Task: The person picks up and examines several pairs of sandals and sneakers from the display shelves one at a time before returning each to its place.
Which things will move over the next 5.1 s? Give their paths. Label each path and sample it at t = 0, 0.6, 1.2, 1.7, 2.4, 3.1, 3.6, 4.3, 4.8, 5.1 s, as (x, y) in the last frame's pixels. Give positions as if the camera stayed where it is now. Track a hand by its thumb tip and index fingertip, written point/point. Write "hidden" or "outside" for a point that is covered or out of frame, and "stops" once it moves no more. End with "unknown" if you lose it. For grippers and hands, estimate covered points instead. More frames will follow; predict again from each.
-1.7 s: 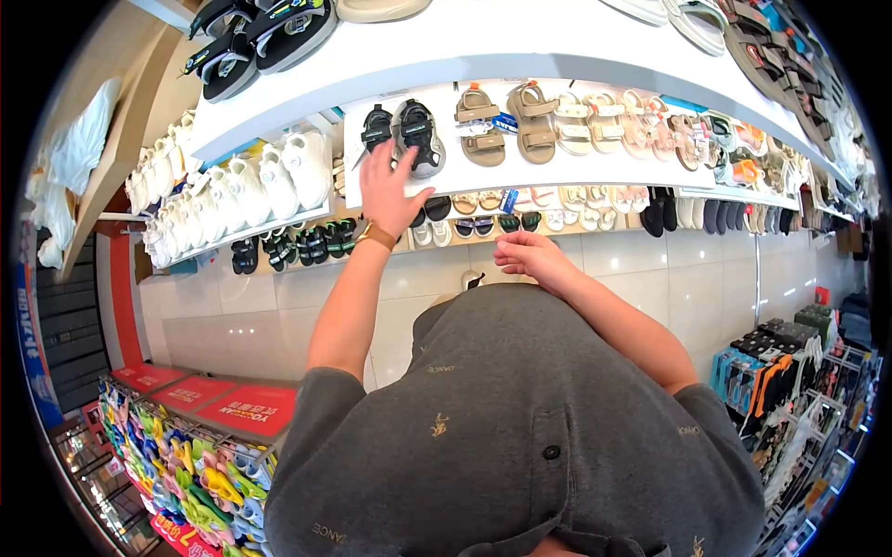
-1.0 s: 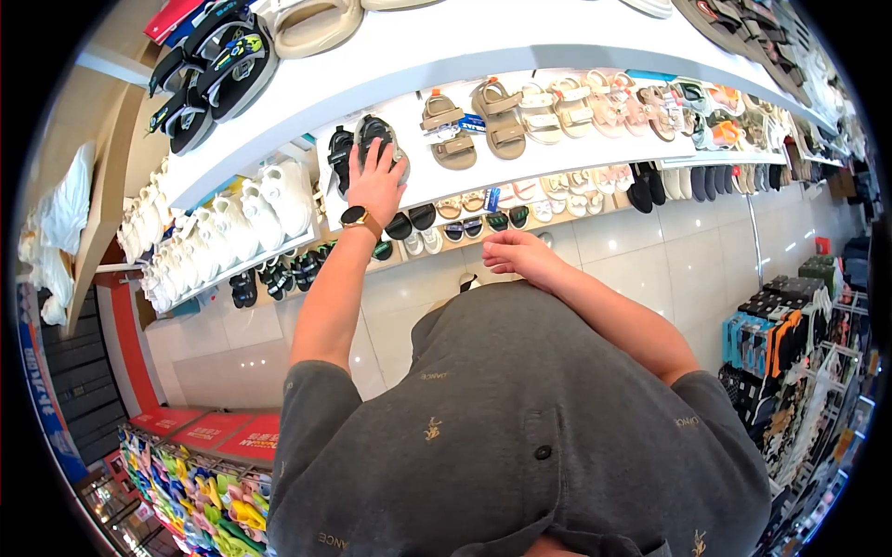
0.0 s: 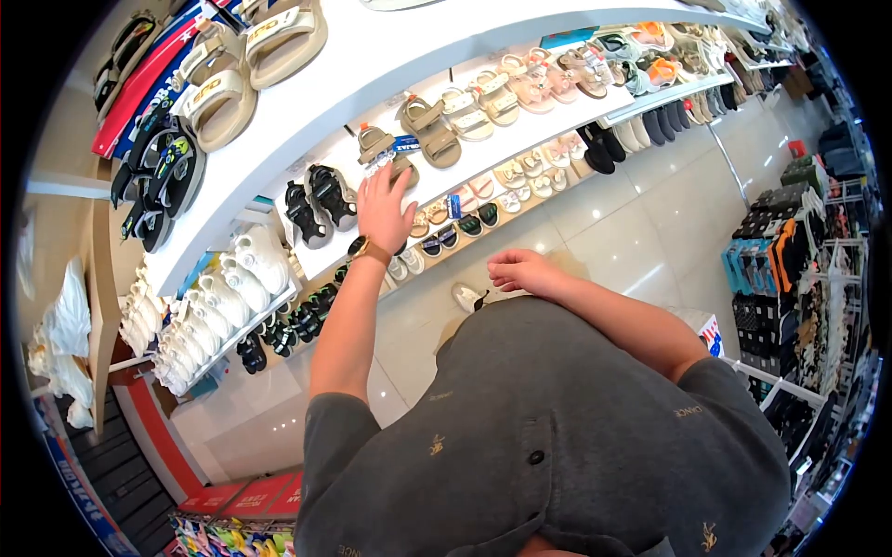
tan strap sandal: (431, 132) (431, 132) (431, 132) (431, 132) (424, 142) (413, 149) stops
left hand: (415, 204)/(406, 172) (419, 148)/(412, 140) (401, 153)/(393, 138) (384, 143)/(374, 127) (395, 189)/(376, 173) (400, 194)/(371, 173) (399, 193)/(371, 172) (443, 314)/(414, 297) (497, 355)/(480, 349) (543, 313)/(527, 302)
right hand: (489, 266)/(489, 267) (562, 246)/(556, 249) (549, 238)/(543, 241) (482, 209)/(485, 197) (430, 168)/(431, 142) (426, 179)/(430, 138) (436, 203)/(442, 153) (597, 312)/(615, 298) (624, 335)/(628, 334) (643, 335)/(644, 335)

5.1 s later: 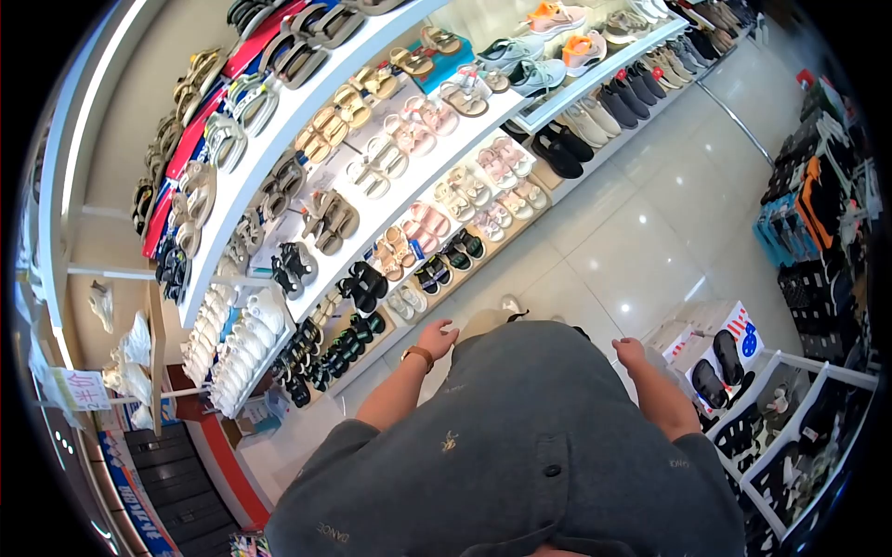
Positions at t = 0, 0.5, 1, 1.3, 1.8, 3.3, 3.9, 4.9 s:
cream sandal with checkered bow: (439, 40) (439, 40) (439, 40) hidden hidden (459, 31) (441, 62) (447, 50)
left hand: (457, 332)/(450, 324) (473, 292)/(466, 285) (473, 226)/(467, 224) (479, 238)/(471, 241) (524, 202)/(514, 209) (493, 36)/(474, 25) (446, 46)/(432, 44) (449, 46)/(440, 37)
right hand: (612, 342)/(620, 343) (611, 375)/(614, 379) (623, 260)/(626, 269) (626, 236)/(628, 247) (660, 184)/(663, 193) (669, 187)/(671, 195) (684, 195)/(685, 204) (681, 190)/(682, 200)

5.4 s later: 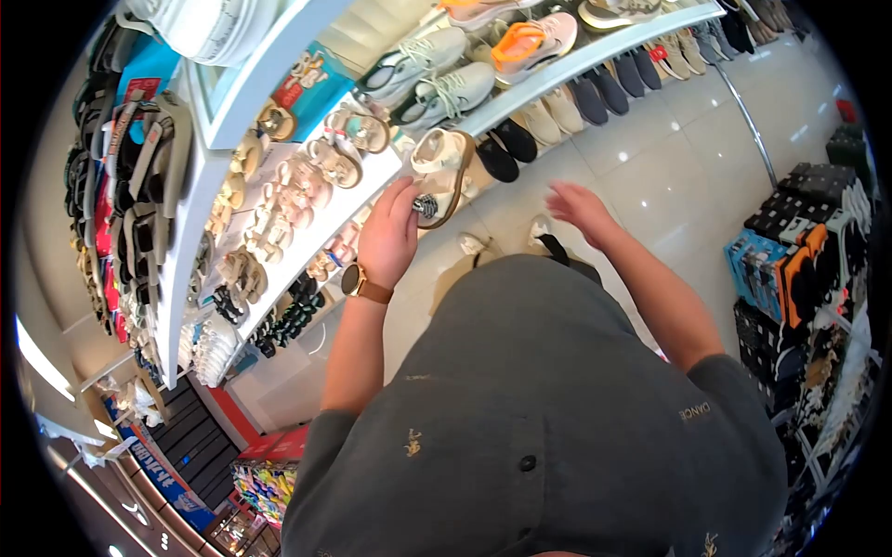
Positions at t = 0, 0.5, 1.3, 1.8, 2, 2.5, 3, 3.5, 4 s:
cream sandal with checkered bow: (436, 177) (453, 216) (456, 211) (315, 90) (309, 84) (304, 98) hidden hidden hidden
beige sandal with mint strap: (361, 130) (361, 130) (361, 130) (361, 130) (361, 130) (361, 130) (371, 125) (377, 130) (388, 127)
left hand: (414, 212)/(418, 190) (420, 241)/(414, 212) (438, 241)/(442, 215) (312, 93)/(294, 91) (307, 77)/(289, 77) (363, 186)/(329, 174) (443, 377)/(437, 381) (402, 338)/(400, 336) (399, 323)/(398, 320)
right hand: (558, 182)/(550, 191) (487, 172)/(471, 173) (494, 165)/(478, 170) (566, 210)/(555, 212) (579, 218)/(568, 221) (496, 194)/(497, 196) (375, 139)/(377, 113) (365, 157)/(374, 124) (552, 260)/(569, 254)

